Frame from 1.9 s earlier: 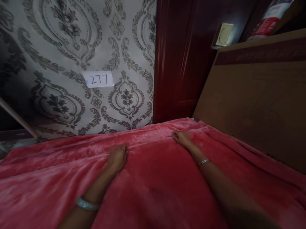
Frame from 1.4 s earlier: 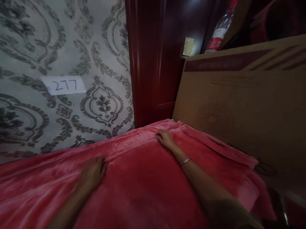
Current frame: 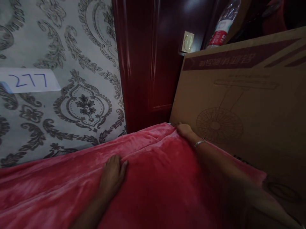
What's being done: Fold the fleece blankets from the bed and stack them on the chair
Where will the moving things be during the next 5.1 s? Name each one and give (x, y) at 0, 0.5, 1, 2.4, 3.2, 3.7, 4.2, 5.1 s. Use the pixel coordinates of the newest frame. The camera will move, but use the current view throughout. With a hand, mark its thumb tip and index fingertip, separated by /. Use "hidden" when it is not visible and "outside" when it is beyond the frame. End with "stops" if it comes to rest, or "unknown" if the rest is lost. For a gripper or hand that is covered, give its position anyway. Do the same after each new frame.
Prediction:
pink fleece blanket: (105, 200) (119, 194) (119, 194) (105, 213) outside hidden hidden hidden
left hand: (126, 160)/(123, 164) (118, 156)/(118, 160) (116, 157)/(117, 162) (131, 174)/(129, 167) outside unknown
right hand: (178, 128)/(177, 128) (212, 111)/(209, 109) (205, 97)/(204, 95) (252, 174)/(249, 171) (255, 152)/(262, 161) (232, 147)/(234, 151) unknown

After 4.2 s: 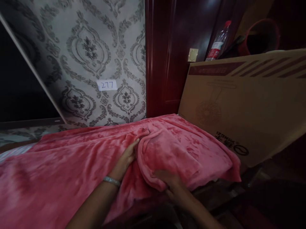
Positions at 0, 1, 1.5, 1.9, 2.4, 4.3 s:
pink fleece blanket: (96, 175) (91, 175) (87, 179) (85, 180) (83, 181) (172, 145)
left hand: (141, 139)/(144, 139) (134, 131)/(134, 130) (136, 135)/(134, 134) (132, 129)/(134, 131) (134, 130)/(133, 132) (193, 97)/(192, 97)
right hand: (161, 186)/(149, 179) (164, 190)/(152, 178) (163, 197)/(155, 197) (161, 196)/(158, 197) (169, 184)/(162, 171) (262, 136)/(264, 140)

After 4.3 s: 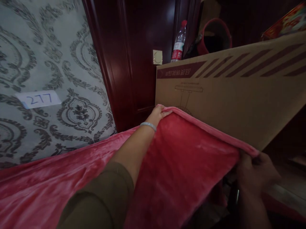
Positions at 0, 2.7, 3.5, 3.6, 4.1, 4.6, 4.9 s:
pink fleece blanket: (143, 175) outside outside outside hidden hidden outside
left hand: (165, 106)/(163, 105) (90, 163)/(83, 159) (89, 171)/(84, 165) (89, 181)/(84, 171) outside/(79, 217) outside outside
right hand: (241, 150)/(244, 153) (122, 153)/(123, 143) (129, 159)/(131, 149) (131, 165)/(133, 154) (134, 179)/(136, 166) (134, 180)/(136, 167) (131, 179)/(134, 166)

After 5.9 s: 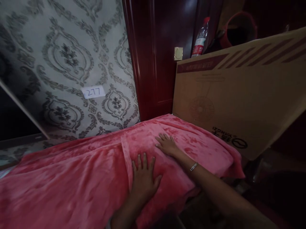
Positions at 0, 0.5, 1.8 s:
pink fleece blanket: (93, 188) (93, 188) (82, 195)
left hand: (157, 174)/(153, 157) (140, 162)/(145, 160) (119, 142)/(122, 143)
right hand: (156, 144)/(156, 137) (147, 142)/(149, 135) (128, 174)/(123, 158)

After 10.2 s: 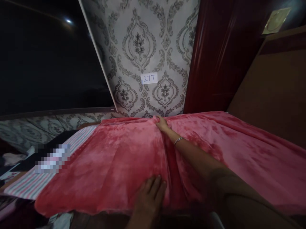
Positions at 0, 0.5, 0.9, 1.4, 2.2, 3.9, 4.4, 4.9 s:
pink fleece blanket: (146, 159) (147, 159) (149, 158) (147, 155) (153, 153) (151, 150) (152, 145) (149, 153)
left hand: (155, 197)/(164, 183) (166, 195)/(174, 184) (167, 199)/(176, 185) (168, 196)/(178, 183) (184, 188)/(198, 181) (181, 130)/(178, 129) (183, 129)/(180, 127) unknown
right hand: (156, 124)/(154, 117) (161, 126)/(158, 119) (164, 128)/(162, 121) (219, 201)/(211, 174) (276, 194)/(261, 165) (269, 147)/(254, 146) (227, 135)/(227, 137) (210, 123)/(212, 124)

